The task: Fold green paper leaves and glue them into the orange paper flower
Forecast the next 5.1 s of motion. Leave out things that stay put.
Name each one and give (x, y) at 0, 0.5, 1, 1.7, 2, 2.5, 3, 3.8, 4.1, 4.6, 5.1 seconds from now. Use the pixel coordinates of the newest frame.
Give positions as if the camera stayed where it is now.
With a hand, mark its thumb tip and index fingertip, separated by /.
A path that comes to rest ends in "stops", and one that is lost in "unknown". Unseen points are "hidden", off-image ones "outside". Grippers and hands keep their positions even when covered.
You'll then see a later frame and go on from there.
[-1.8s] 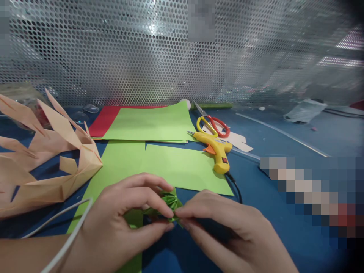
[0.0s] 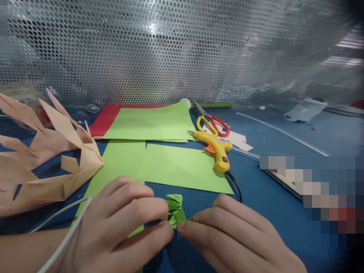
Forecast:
folded green paper leaf piece: (176, 210) (177, 213) (179, 223) (182, 219) (179, 226) (173, 223) (173, 221) (172, 217) (172, 216) (174, 218) (176, 219)
left hand: (152, 214)/(172, 231) (155, 224)/(177, 239) (157, 228)/(174, 241) (161, 228)/(173, 231) (177, 237)/(183, 216) (170, 235)/(176, 222) (152, 218)/(172, 230) (170, 226)/(173, 245) (171, 223)/(172, 240) (168, 223)/(173, 242) (172, 213)/(168, 225)
right hand: (200, 238)/(177, 230) (192, 231)/(176, 232) (166, 234)/(167, 207) (184, 228)/(184, 214) (173, 268)/(178, 218) (173, 219)/(166, 221) (175, 233)/(167, 238) (179, 229)/(177, 238) (183, 227)/(175, 234) (182, 228)/(168, 241) (194, 229)/(169, 224)

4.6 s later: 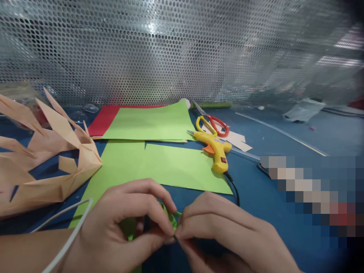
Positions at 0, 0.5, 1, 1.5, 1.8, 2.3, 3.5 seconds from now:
folded green paper leaf piece: (173, 219) (175, 220) (178, 226) (175, 228) (174, 230) (173, 240) (172, 230)
left hand: (167, 224)/(172, 243) (171, 213)/(167, 226) (167, 215)/(170, 223) (172, 222)/(168, 235) (175, 224)/(169, 238) (172, 231)/(173, 247) (169, 212)/(153, 229)
right hand: (181, 229)/(167, 242) (193, 230)/(168, 225) (185, 228)/(169, 216) (197, 248)/(171, 236) (210, 244)/(172, 239) (213, 234)/(175, 237) (186, 260)/(173, 247)

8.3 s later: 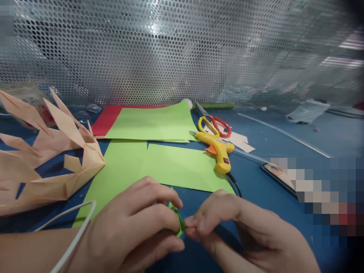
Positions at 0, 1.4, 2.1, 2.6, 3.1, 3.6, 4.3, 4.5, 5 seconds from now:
folded green paper leaf piece: (179, 221) (174, 237) (176, 240) (174, 240) (175, 244) (175, 251) (174, 221) (173, 218) (167, 215)
left hand: (183, 235)/(177, 242) (185, 243)/(180, 226) outside/(181, 210) (177, 257)/(171, 225) (182, 270)/(165, 245) outside/(171, 265) (179, 211)/(169, 177) (177, 205)/(170, 173) (192, 240)/(181, 211)
right hand: (196, 224)/(197, 237) (195, 233)/(228, 272) outside/(190, 262) (192, 246)/outside (195, 247)/outside (191, 244)/outside (183, 234)/(186, 222) (174, 240)/(187, 233) (181, 215)/(185, 218)

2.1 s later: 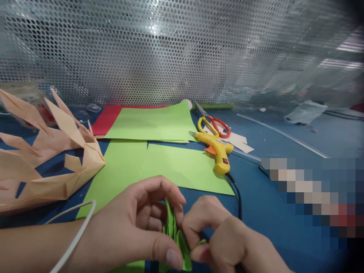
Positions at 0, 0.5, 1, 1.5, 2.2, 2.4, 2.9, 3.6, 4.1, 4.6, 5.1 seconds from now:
folded green paper leaf piece: (176, 239) (174, 238) (175, 243) (174, 250) (174, 220) (172, 217) (167, 214) (178, 207) (176, 207) (172, 206) (174, 197)
left hand: outside/(180, 209) (177, 255)/(171, 224) (181, 268)/(165, 244) (186, 272)/(171, 263) (179, 210)/(169, 177) (177, 204)/(170, 172) (191, 238)/(180, 210) (170, 211)/(180, 214) (173, 211)/(178, 225) (169, 208)/(179, 221) (169, 200)/(169, 209)
right hand: outside/(190, 260) (192, 245)/(204, 272) (195, 246)/outside (191, 243)/outside (182, 233)/(185, 221) (174, 239)/(186, 231) (180, 215)/(184, 217) (182, 223)/(175, 212) (181, 223)/(177, 225) (181, 216)/(169, 208) (181, 212)/(175, 214)

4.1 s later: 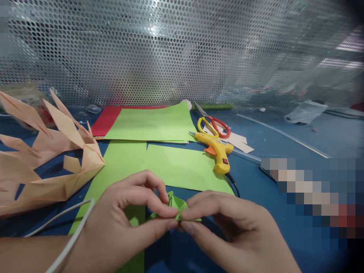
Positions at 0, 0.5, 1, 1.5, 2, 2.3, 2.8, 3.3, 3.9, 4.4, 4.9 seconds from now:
folded green paper leaf piece: (175, 208) (171, 207) (174, 198) (174, 202) (174, 201) (174, 202) (175, 201) (178, 210) (168, 219) (173, 222) (175, 223)
left hand: (172, 212)/(177, 227) (169, 210)/(178, 223) (168, 201)/(168, 210) (166, 200)/(170, 214) (168, 206)/(171, 217) (163, 202)/(171, 221) (162, 204)/(170, 221) (166, 214)/(173, 234) (172, 235)/(190, 202) (183, 263)/(182, 207) (174, 246)/(178, 218)
right hand: (180, 224)/(176, 226) (180, 217)/(168, 209) (181, 213)/(174, 216) (175, 219)/(172, 216) (185, 215)/(176, 224) (188, 215)/(174, 226) (185, 218)/(173, 221) (194, 224)/(179, 233) (188, 223)/(179, 220) (180, 205)/(179, 198) (198, 211)/(197, 218)

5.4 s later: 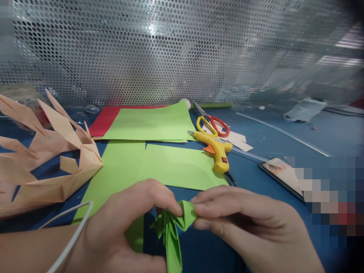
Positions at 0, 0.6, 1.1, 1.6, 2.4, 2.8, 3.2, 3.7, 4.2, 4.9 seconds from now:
folded green paper leaf piece: (174, 226) (174, 231) (174, 229) (173, 228) (173, 228) (173, 226) (174, 226) (182, 239) (183, 241) (172, 252)
left hand: (182, 272)/(179, 218) outside/(181, 228) outside/(177, 227) outside/(178, 227) outside/(180, 225) outside/(180, 225) (197, 268)/(192, 217) (172, 256)/(182, 239) outside/(190, 235) (176, 238)/(167, 238)
right hand: (193, 213)/(191, 217) (196, 221)/(212, 230) (196, 221)/(202, 230) (193, 215)/(201, 223) (195, 212)/(205, 213) (188, 229)/(209, 202) (188, 226)/(221, 206) (181, 225)/(188, 212) (189, 232)/(203, 238) (185, 233)/(213, 261)

